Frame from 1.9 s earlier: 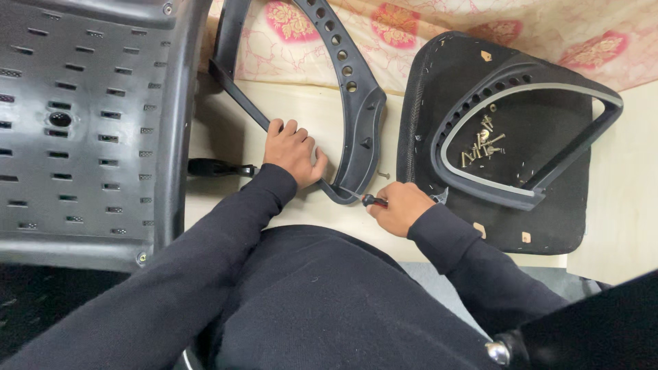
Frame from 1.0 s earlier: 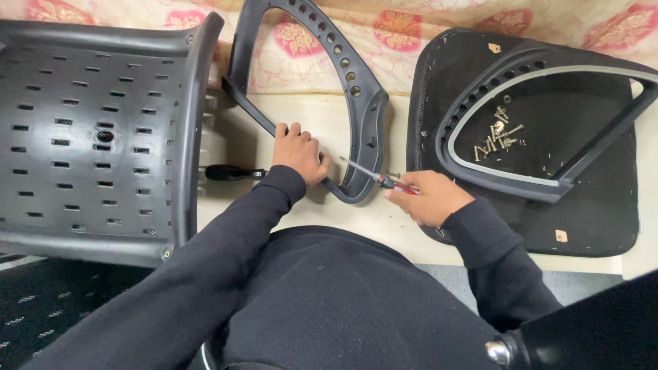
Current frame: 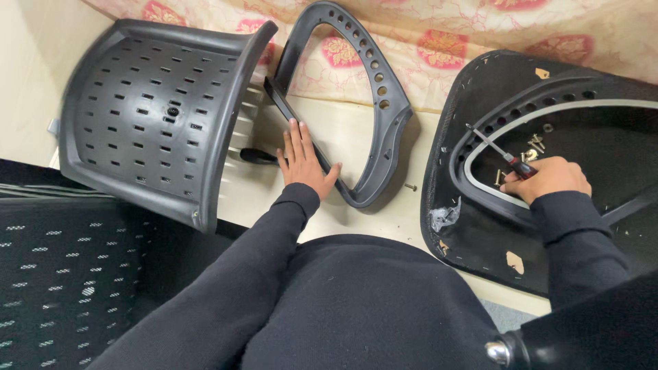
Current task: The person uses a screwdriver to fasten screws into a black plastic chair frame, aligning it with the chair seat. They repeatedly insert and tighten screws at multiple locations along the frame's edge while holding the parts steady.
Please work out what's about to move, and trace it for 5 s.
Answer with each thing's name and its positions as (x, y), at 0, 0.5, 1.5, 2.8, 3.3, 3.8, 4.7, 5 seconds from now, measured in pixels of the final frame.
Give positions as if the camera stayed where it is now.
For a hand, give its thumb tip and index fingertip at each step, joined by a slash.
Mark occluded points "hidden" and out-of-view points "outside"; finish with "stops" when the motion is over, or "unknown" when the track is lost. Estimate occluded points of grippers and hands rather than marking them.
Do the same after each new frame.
black plastic armrest frame: (378, 78) (378, 78) (384, 78) (392, 75) (393, 74) (391, 72) (380, 59) (378, 58)
red and black screwdriver: (511, 160) (512, 160) (535, 153) (536, 158) (549, 147) (450, 90) (321, 62) (319, 63)
left hand: (338, 165)/(299, 124) (334, 148)/(302, 116) (290, 85)/(272, 57) (292, 79)/(288, 75) (292, 78)/(293, 76) (281, 66)/(286, 74) (279, 71)/(279, 80) (278, 70)/(276, 81)
right hand: (503, 185)/(519, 175) (507, 183)/(515, 176) (512, 184)/(527, 179) (520, 187)/(526, 183) (536, 178)/(544, 173) (420, 119)/(422, 117) (300, 80)/(304, 81) (298, 84)/(305, 84)

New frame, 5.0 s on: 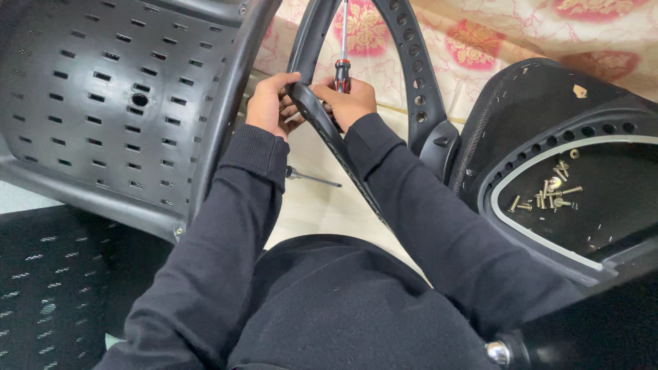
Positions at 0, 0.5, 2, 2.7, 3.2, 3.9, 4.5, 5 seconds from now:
black plastic armrest frame: (416, 68) (414, 70) (407, 74) stops
red and black screwdriver: (342, 65) (331, 60) (303, 82) (301, 82) (301, 85) (303, 86) (309, 86) (309, 89)
left hand: (293, 73)/(289, 85) (289, 77)/(274, 93) (283, 95)/(285, 105) (280, 97)/(284, 106) (285, 100)/(288, 111) stops
right hand: (314, 89)/(321, 88) (308, 92)/(320, 88) (299, 109)/(304, 108) (291, 105)/(307, 116) (288, 106)/(310, 115) (290, 106)/(303, 119) (295, 111)/(305, 119) (295, 111)/(303, 119)

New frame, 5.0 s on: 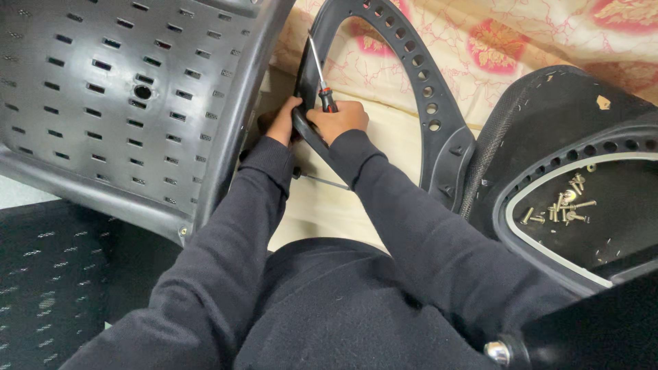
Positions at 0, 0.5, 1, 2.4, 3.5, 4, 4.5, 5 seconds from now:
red and black screwdriver: (325, 90) (334, 96) (340, 93) (356, 94) (339, 140) (335, 137) (330, 132) (326, 136)
left hand: (299, 98)/(297, 109) (296, 95)/(299, 102) (296, 89)/(301, 103) (301, 87)/(314, 102) (307, 97)/(311, 108) stops
right hand: (309, 113)/(316, 121) (315, 117)/(315, 116) (320, 111)/(318, 111) (338, 117)/(338, 113) (344, 150)/(351, 135) (341, 147)/(346, 130) (345, 138)/(330, 124) (338, 146)/(329, 132)

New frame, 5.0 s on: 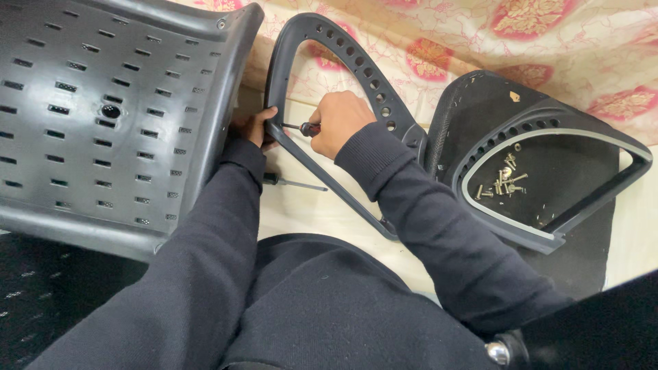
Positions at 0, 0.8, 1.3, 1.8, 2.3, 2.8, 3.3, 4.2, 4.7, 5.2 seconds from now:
red and black screwdriver: (308, 128) (309, 128) (307, 124) (305, 123) (300, 109) (297, 107) (299, 106) (301, 102) (299, 108) (298, 113)
right hand: (320, 136)/(311, 126) (316, 128)/(325, 122) (315, 124)/(321, 118) (311, 118)/(333, 107) (309, 105)/(311, 93) (307, 102)/(308, 72) (284, 110)/(320, 106) (310, 101)/(308, 76) (288, 109)/(321, 112) (302, 105)/(319, 100)

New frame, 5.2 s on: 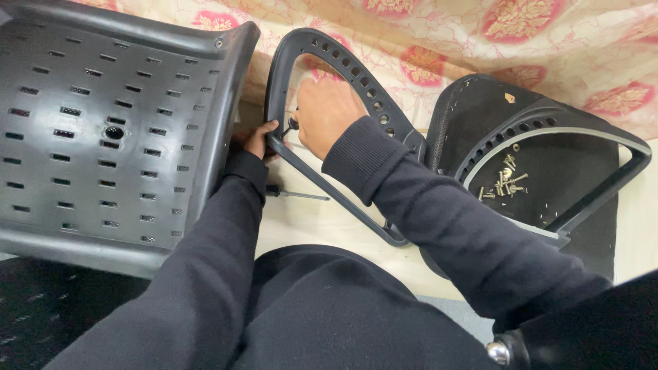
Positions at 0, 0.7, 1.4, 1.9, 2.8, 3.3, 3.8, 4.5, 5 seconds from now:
red and black screwdriver: (293, 122) (290, 124) (300, 127) (305, 124) (293, 124) (297, 129) (301, 134) (296, 138) (293, 141)
left hand: (275, 123)/(278, 133) (274, 123)/(281, 132) (274, 124)/(276, 133) (274, 121)/(278, 132) (277, 115)/(276, 124) (272, 117)/(263, 129) (281, 120)/(277, 129) (267, 126)/(253, 133) (275, 124)/(282, 133)
right hand: (297, 114)/(312, 108) (290, 131)/(310, 118) (310, 132)/(322, 125) (326, 124)/(314, 102) (308, 133)/(310, 118) (296, 127)/(306, 119) (312, 137)/(315, 112) (286, 136)/(300, 122) (300, 153)/(301, 115)

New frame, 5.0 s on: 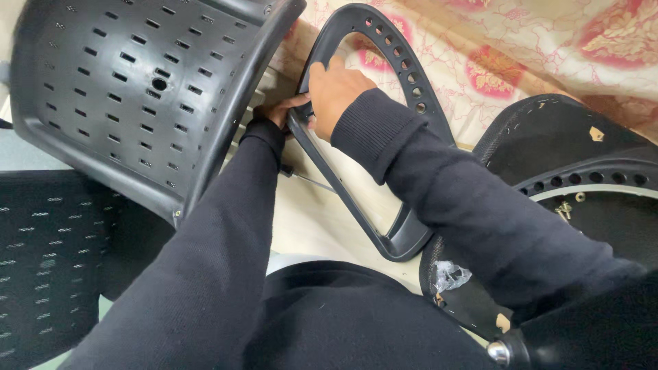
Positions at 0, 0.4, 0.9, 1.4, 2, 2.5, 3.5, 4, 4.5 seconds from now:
black plastic armrest frame: (411, 78) (408, 79) (411, 83) (417, 94) (414, 92) (412, 91) (420, 95) stops
left hand: (308, 96)/(314, 107) (308, 93)/(310, 101) (299, 102)/(293, 110) (298, 105)/(291, 119) (303, 92)/(310, 97) (309, 89)/(303, 100) (317, 81)/(314, 94) (312, 79)/(303, 98) (313, 81)/(301, 97)
right hand: (315, 123)/(325, 86) (325, 120)/(330, 105) (330, 112)/(330, 97) (320, 100)/(318, 85) (319, 100)/(302, 76) (321, 106)/(324, 101) (311, 101)/(311, 90) (315, 102)/(320, 94) (328, 104)/(331, 96)

